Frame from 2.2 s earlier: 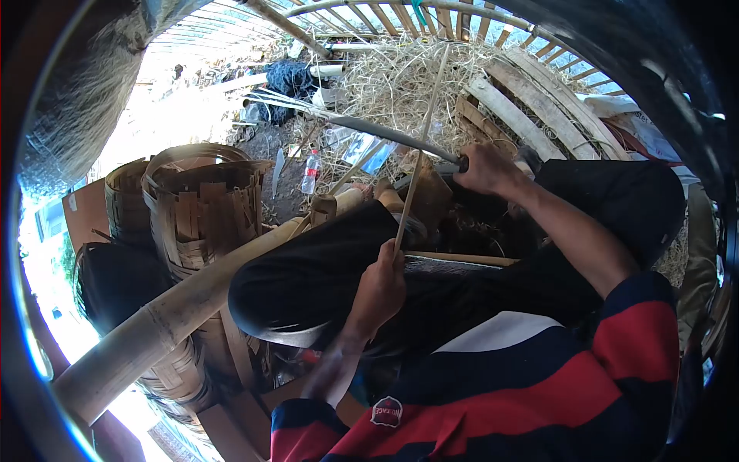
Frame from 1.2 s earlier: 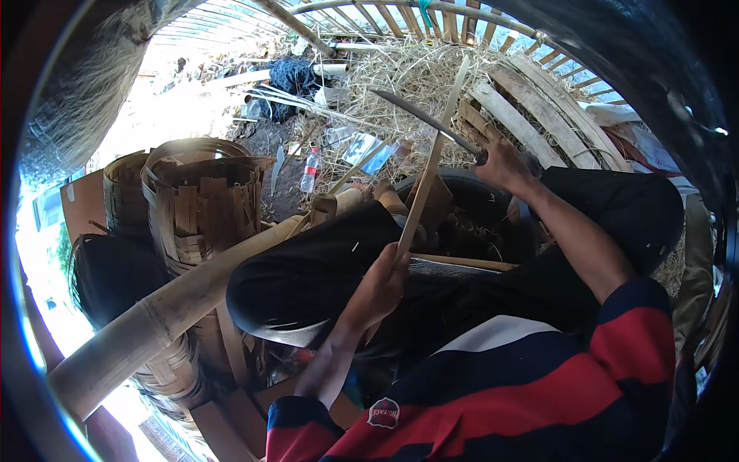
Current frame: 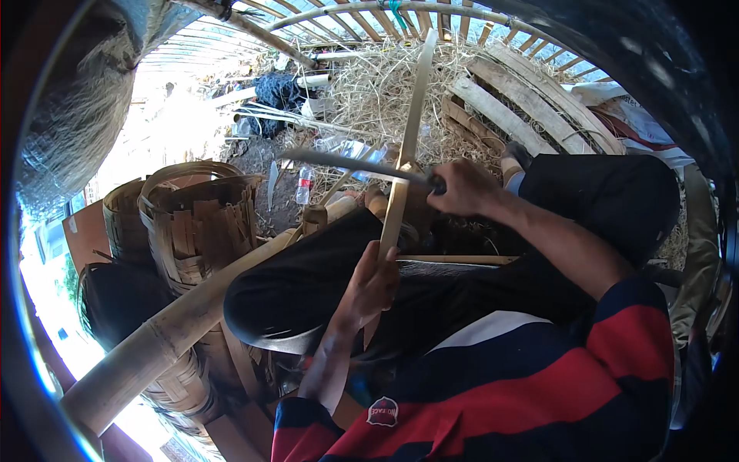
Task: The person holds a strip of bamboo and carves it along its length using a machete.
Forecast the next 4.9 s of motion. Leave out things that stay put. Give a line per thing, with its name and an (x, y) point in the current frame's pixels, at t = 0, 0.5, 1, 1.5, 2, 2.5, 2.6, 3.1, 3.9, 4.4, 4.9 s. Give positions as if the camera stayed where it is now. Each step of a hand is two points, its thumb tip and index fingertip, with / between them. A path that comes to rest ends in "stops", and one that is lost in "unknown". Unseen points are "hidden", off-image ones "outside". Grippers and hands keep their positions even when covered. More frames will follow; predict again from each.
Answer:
flat bamboo strip: (398, 196) (389, 183) (387, 177) (388, 177) (380, 189) (383, 188) (387, 193) (393, 189) (405, 197) (428, 193) (415, 204)
machete with dark handle: (369, 167) (359, 204) (343, 218) (343, 207) (378, 126) (372, 155) (377, 139) (365, 211) (369, 176) (440, 91) (429, 94)
left hand: (395, 259)/(400, 255) (384, 250)/(395, 250) (378, 247)/(392, 248) (376, 256)/(393, 253) (371, 264)/(387, 257) (378, 262)/(389, 255) (381, 265)/(390, 259) (390, 257)/(397, 253) (401, 266)/(402, 263) (408, 287)/(413, 281) (404, 299)/(407, 279)
right hand: (432, 197)/(440, 185) (432, 203)/(434, 185) (423, 212)/(426, 196) (427, 201)/(427, 186) (448, 158)/(452, 147) (450, 177)/(451, 164) (450, 168)/(454, 155) (437, 205)/(434, 186) (442, 187)/(449, 174) (441, 119)/(456, 136) (424, 141)/(431, 151)

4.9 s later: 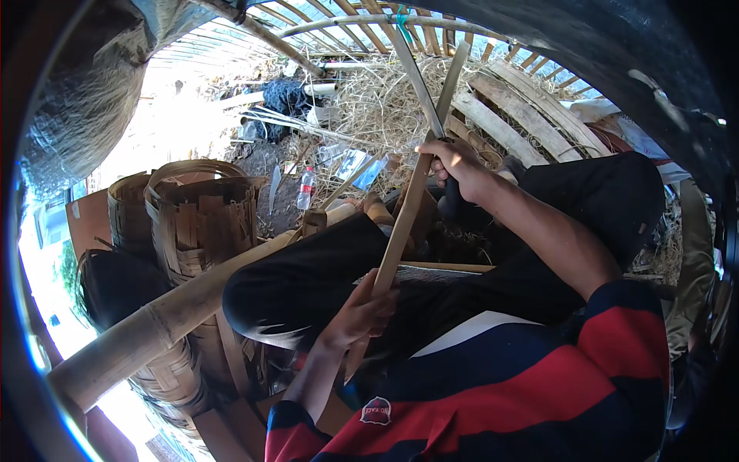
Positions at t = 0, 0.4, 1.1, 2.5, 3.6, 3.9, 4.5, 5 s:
flat bamboo strip: (410, 208) (386, 213) (390, 211) (399, 221) (411, 213) (407, 208) (386, 223) (387, 204)
machete with dark handle: (427, 106) (376, 148) (344, 236) (375, 212) (488, 106) (422, 126) (370, 175) (347, 214)
left hand: (396, 297)/(399, 279) (385, 257)/(394, 253) (386, 256)/(385, 247) (390, 264)/(387, 252) (392, 273)/(391, 258) (390, 265)/(391, 255) (387, 250)/(390, 256) (386, 253)/(389, 249)
right hand: (421, 150)/(427, 159) (401, 195)/(421, 197) (411, 237)/(420, 222) (445, 206)/(448, 193) (506, 137)/(516, 135) (477, 151)/(484, 142) (438, 201)/(434, 184) (428, 228)/(435, 220)

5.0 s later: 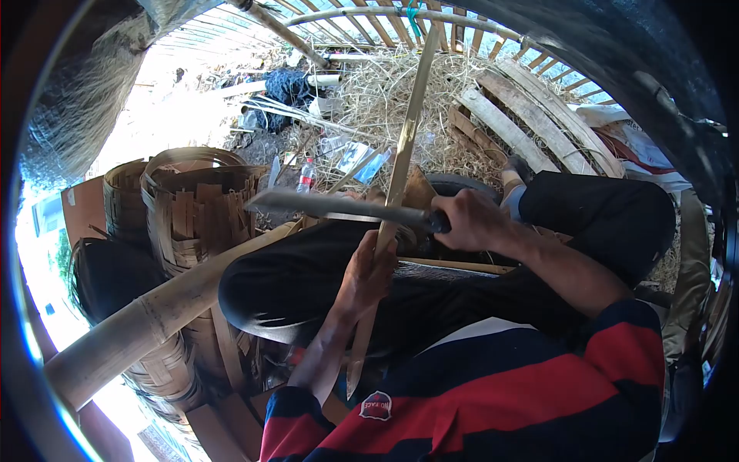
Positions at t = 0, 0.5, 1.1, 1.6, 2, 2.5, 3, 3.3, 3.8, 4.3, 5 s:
flat bamboo strip: (395, 199) (399, 224) (397, 221) (397, 216) (398, 217) (410, 222) (405, 212) (425, 222) (430, 215) (437, 220) (404, 210)
machete with dark handle: (352, 208) (406, 136) (402, 129) (410, 123) (410, 119) (429, 111) (414, 111) (460, 93) (467, 91) (495, 86) (356, 236)
left hand: (393, 250)/(396, 246) (393, 268)/(389, 266) (394, 266)/(388, 265) (394, 271)/(388, 270) (398, 270)/(388, 276) (403, 281)/(396, 281) (401, 271)/(393, 275) (410, 286)/(400, 284) (414, 285)/(403, 283) (409, 287)/(405, 287) (394, 249)/(404, 255)
right hand: (436, 225)/(443, 217) (466, 170)/(474, 168) (470, 163)/(479, 160) (472, 162)/(476, 160) (475, 156)/(480, 154) (482, 152)/(491, 155) (472, 159)/(479, 154) (494, 136)/(506, 137) (494, 141)/(503, 143) (515, 136)/(521, 136) (437, 227)/(446, 218)

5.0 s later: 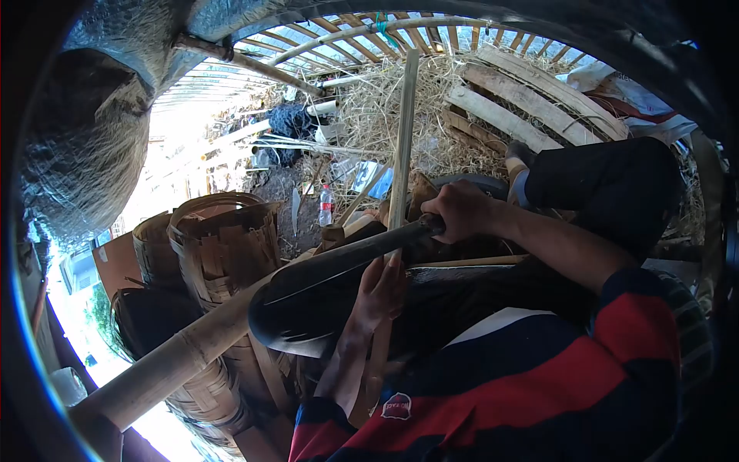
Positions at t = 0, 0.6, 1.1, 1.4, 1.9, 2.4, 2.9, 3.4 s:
flat bamboo strip: (396, 219) (390, 228) (400, 230) (395, 229) (404, 230) (395, 233) (401, 231) (403, 238)
machete with dark handle: (360, 251) (388, 181) (364, 231) (385, 203) (368, 225) (403, 173) (378, 218) (415, 133)
left hand: (393, 257)/(404, 261) (387, 268)/(397, 278) (397, 262)/(404, 274) (396, 261)/(402, 273) (402, 266)/(406, 280) (397, 272)/(397, 282) (401, 273)/(404, 278) (404, 278)/(410, 271)
right hand: (435, 229)/(441, 219) (459, 187)/(461, 179) (442, 217)/(440, 206) (457, 195)/(457, 187) (443, 206)/(443, 195) (472, 180)/(474, 174) (447, 200)/(448, 190) (473, 163)/(474, 155)

